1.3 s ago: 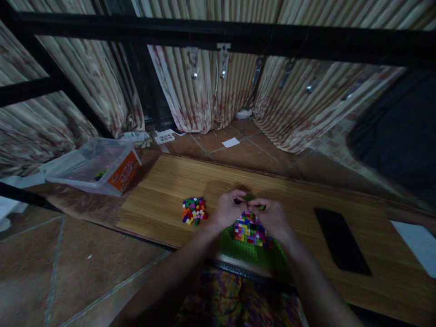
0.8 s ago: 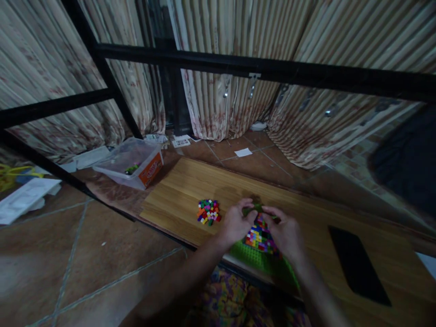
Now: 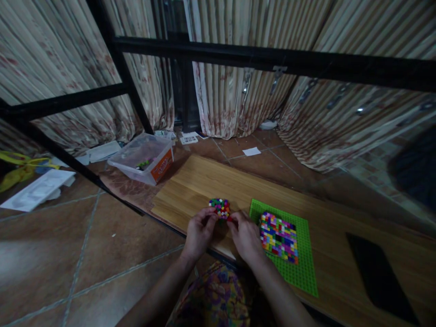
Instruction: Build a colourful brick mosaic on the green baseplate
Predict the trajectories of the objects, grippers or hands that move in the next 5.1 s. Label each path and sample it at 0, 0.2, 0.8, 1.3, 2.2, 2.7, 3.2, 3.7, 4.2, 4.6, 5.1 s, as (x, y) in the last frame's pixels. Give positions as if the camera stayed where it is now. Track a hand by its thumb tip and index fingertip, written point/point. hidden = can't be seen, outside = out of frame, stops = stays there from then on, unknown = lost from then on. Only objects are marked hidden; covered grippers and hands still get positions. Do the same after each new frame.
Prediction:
small red brick: (229, 218) (233, 221) (252, 227) (278, 227) (273, 215) (274, 215) (273, 215) (277, 229) (268, 235) (266, 230) (268, 216)
left hand: (218, 216)/(218, 210) (232, 220)/(230, 215) (255, 230)/(253, 227) (266, 232)/(262, 228) (256, 219)/(266, 213) (261, 217)/(270, 211) (260, 219)/(270, 211) (263, 228)/(264, 216) (272, 231)/(265, 221) (272, 230)/(263, 220) (256, 215)/(258, 211)
right hand: (231, 222)/(229, 220) (235, 224)/(232, 221) (255, 234)/(250, 228) (283, 230)/(277, 226) (278, 217)/(272, 201) (279, 215)/(276, 202) (277, 216)/(270, 209) (281, 235)/(274, 225) (272, 239)/(265, 233) (269, 235)/(265, 229) (272, 217)/(267, 216)

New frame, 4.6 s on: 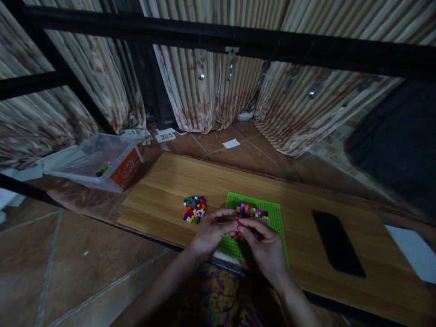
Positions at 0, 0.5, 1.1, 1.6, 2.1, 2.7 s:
small red brick: (238, 223) (241, 208) (238, 205) (240, 207) (241, 206) hidden
left hand: (242, 224)/(236, 214) (231, 209)/(233, 204) (237, 207)/(241, 200) (241, 204)/(243, 205) (242, 204)/(243, 206) (248, 205)/(245, 203)
right hand: (241, 228)/(237, 223) (245, 209)/(241, 209) (241, 207)/(241, 205) (240, 207)/(240, 206) (243, 207)/(242, 204) (327, 240)/(359, 243)

